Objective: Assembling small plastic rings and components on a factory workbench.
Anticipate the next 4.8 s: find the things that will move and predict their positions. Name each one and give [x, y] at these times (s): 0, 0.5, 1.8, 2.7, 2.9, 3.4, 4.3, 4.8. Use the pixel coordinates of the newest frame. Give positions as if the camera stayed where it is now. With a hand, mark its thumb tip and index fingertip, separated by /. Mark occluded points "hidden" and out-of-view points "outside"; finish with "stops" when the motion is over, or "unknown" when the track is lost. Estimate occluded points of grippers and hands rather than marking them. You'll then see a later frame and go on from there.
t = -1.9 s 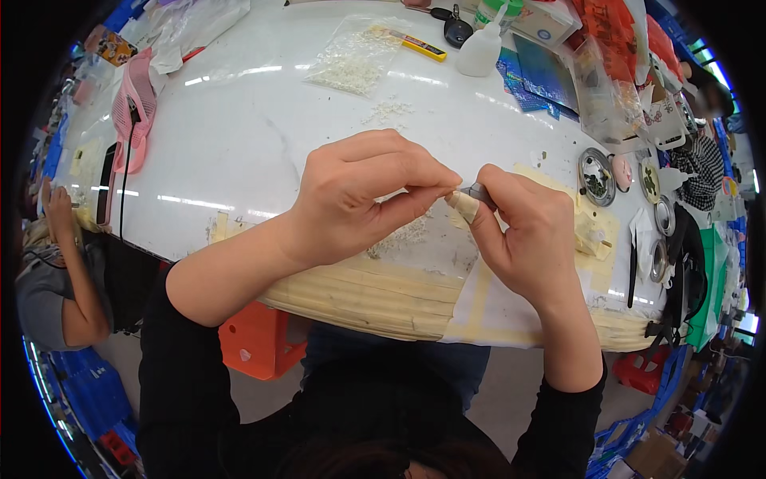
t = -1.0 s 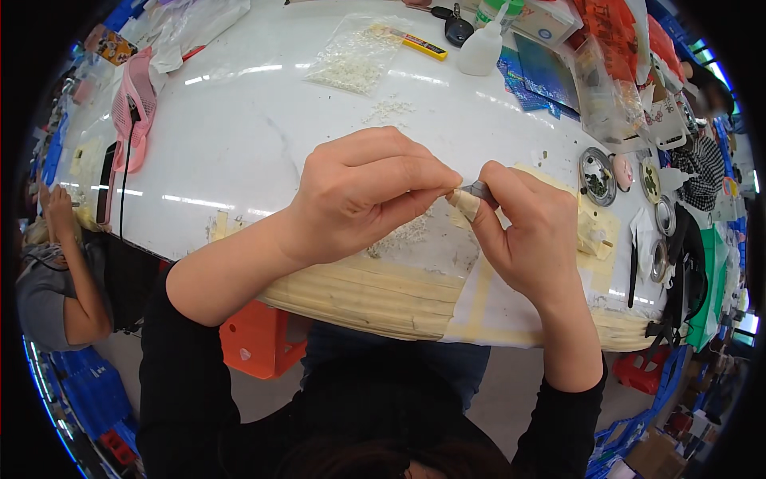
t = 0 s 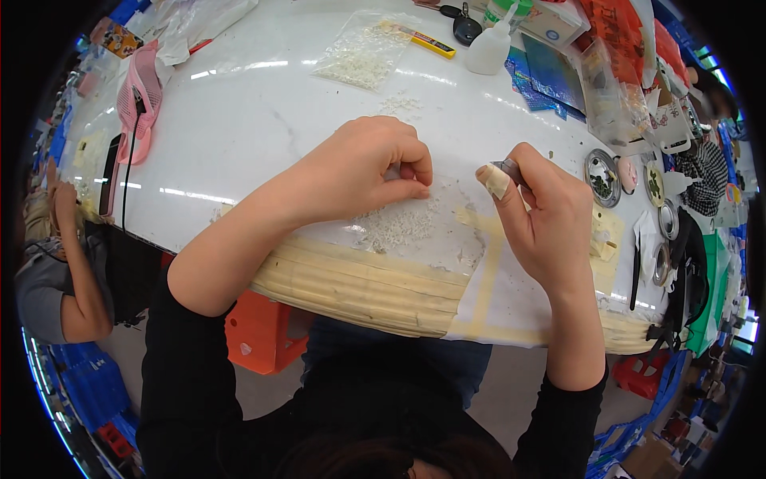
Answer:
small gray metal blade: [507, 168] [523, 185] [515, 200] [486, 179] [486, 180] [484, 187] [489, 179] [508, 212]
tiny white plastic piece: [430, 190] [451, 148] [462, 170] [464, 178] [465, 179] [465, 184] [456, 173] [454, 153]
left hand: [421, 191]/[419, 182] [446, 146]/[444, 160] [445, 181]/[453, 175] [434, 177]/[453, 171] [435, 180]/[453, 172] [436, 182]/[456, 176] [447, 180]/[441, 182] [442, 156]/[445, 160]
right hand: [481, 175]/[516, 188] [487, 193]/[484, 171] [485, 202]/[475, 170] [471, 191]/[497, 187] [473, 191]/[498, 192] [473, 196]/[495, 198] [472, 190]/[501, 190] [493, 201]/[465, 150]

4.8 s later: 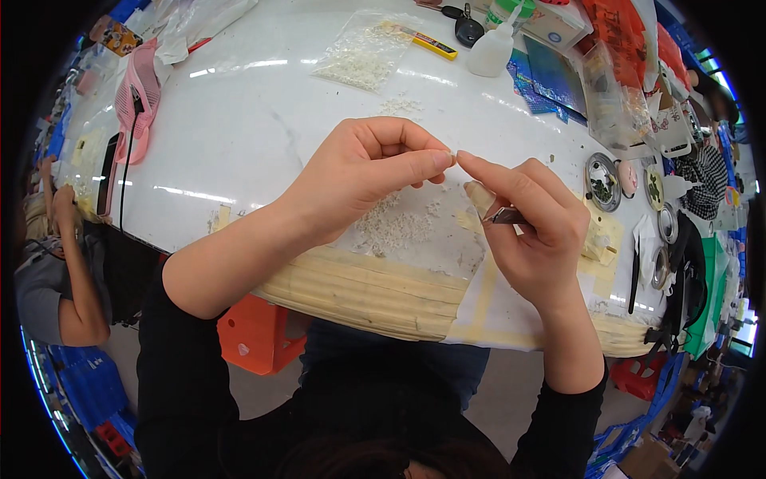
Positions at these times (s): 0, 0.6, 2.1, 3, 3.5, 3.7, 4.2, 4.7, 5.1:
small gray metal blade: [509, 217] [530, 209] [537, 210] [488, 186] [486, 188] [485, 190] [487, 187] [483, 192] [495, 185]
tiny white plastic piece: [455, 157] [462, 153] [466, 181] [467, 184] [466, 186] [466, 187] [466, 186] [466, 188] [415, 119]
left hand: [443, 159]/[446, 164] [445, 154]/[463, 167] [450, 193]/[460, 183] [434, 183]/[459, 172] [435, 184]/[458, 176] [435, 185]/[457, 177] [437, 184]/[460, 177] [435, 189]/[457, 177] [404, 123]/[406, 117]
right hand: [494, 205]/[466, 154] [498, 207]/[471, 155] [494, 204]/[481, 177] [476, 192]/[503, 193] [479, 196]/[499, 195] [473, 197]/[495, 196] [469, 196]/[498, 194] [471, 199]/[495, 199] [478, 192]/[506, 196]

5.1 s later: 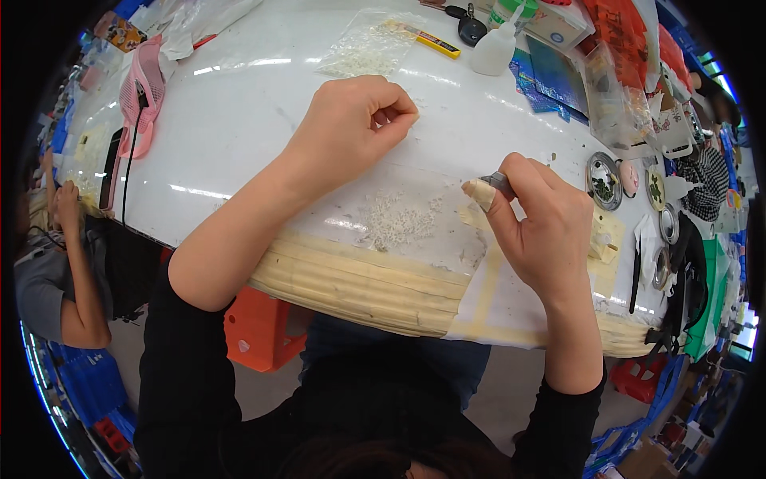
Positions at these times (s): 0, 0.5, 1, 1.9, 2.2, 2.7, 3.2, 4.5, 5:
small gray metal blade: [497, 181] [517, 162] [515, 161] [528, 197] [529, 199] [517, 208] [496, 170] [513, 191] [524, 190]
left hand: [407, 120]/[409, 114] [416, 125]/[414, 108] [442, 185]/[445, 181] [454, 168]/[446, 158] [458, 180]/[465, 176] [449, 178]/[458, 178] [449, 172]/[456, 171] [453, 182]/[454, 182] [446, 177]/[451, 179]
right hand: [480, 188]/[507, 192] [493, 167]/[525, 184] [496, 168]/[521, 181] [487, 196]/[473, 176] [495, 193]/[482, 169] [496, 199]/[473, 164] [462, 193]/[494, 178] [488, 196]/[476, 172] [489, 195]/[475, 174]

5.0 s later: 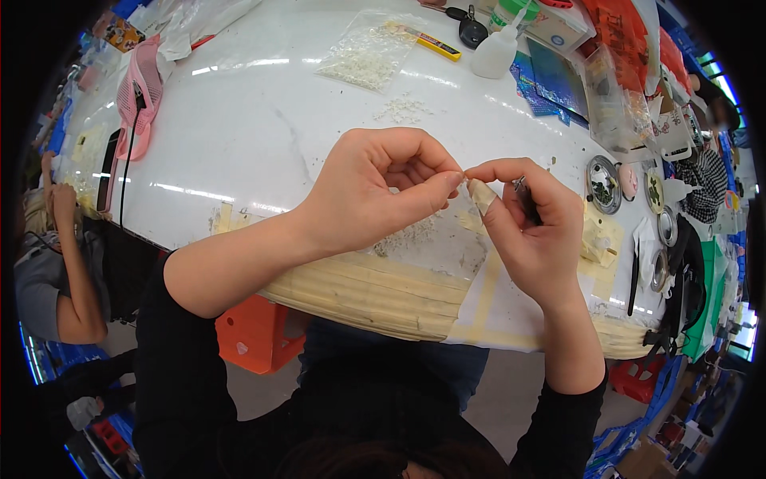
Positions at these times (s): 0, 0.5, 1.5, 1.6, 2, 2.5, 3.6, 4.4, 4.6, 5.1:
small gray metal blade: [524, 195] [522, 194] [491, 182] [491, 182] [491, 182] [490, 187] [527, 214] [523, 212] [520, 216] [495, 179]
left hand: [447, 182]/[451, 184] [444, 184]/[451, 178] [445, 178]/[464, 170] [445, 180]/[465, 171] [444, 179]/[463, 171] [447, 174]/[455, 167] [452, 167]/[467, 181] [447, 185]/[454, 179] [446, 184]/[453, 179] [440, 180]/[458, 172]
right hand: [489, 200]/[476, 180] [482, 202]/[480, 179] [475, 194]/[501, 194] [474, 194]/[500, 195] [474, 193]/[501, 196] [476, 198]/[498, 200] [486, 202]/[476, 174] [486, 204]/[476, 175] [486, 200]/[474, 173] [467, 200]/[494, 187]

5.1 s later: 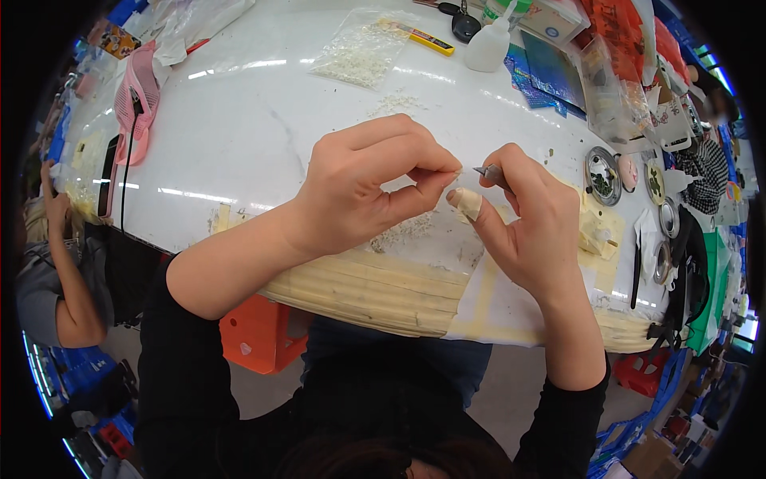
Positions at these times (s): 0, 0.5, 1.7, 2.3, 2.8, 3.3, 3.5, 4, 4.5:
small gray metal blade: [491, 172] [486, 180] [484, 189] stops
tiny white plastic piece: [461, 171] [465, 178] [465, 185] stops
right hand: [463, 194]/[490, 180] [467, 189]/[496, 187] [471, 200]/[491, 193] [468, 194]/[493, 185] [471, 199]/[494, 197] [468, 196]/[493, 187] stops

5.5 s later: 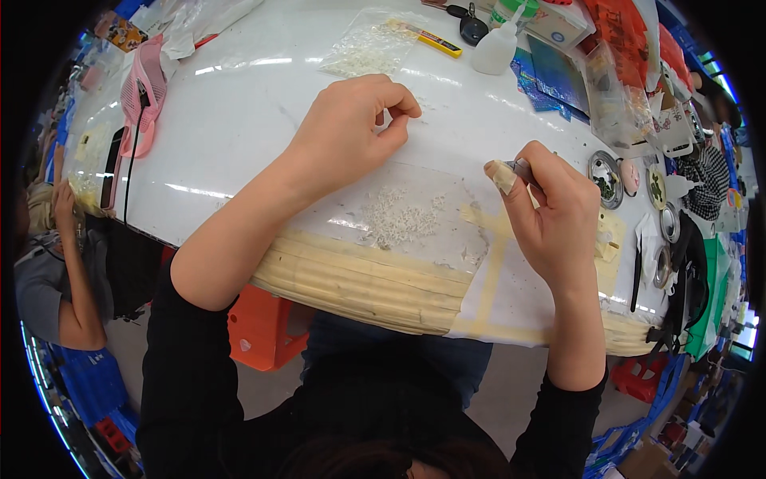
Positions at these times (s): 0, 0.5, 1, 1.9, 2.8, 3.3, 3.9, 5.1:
small gray metal blade: [518, 166] [514, 168] [515, 166] [540, 206] [515, 210] [500, 183] [495, 185] [503, 191]
tiny white plastic piece: hidden [452, 191] [458, 164] [478, 173] [477, 175] [477, 177] hidden [477, 183]
left hand: [405, 121]/[409, 113] [442, 193]/[435, 182] [451, 171]/[436, 170] [460, 176]/[470, 174] [459, 177]/[469, 172] [448, 179]/[467, 171] unknown
right hand: [493, 171]/[526, 185] [496, 174]/[521, 184] [494, 174]/[515, 179] [497, 192]/[493, 172] [494, 194]/[494, 174] [462, 192]/[502, 194] [460, 193]/[497, 197] [461, 198]/[503, 198]

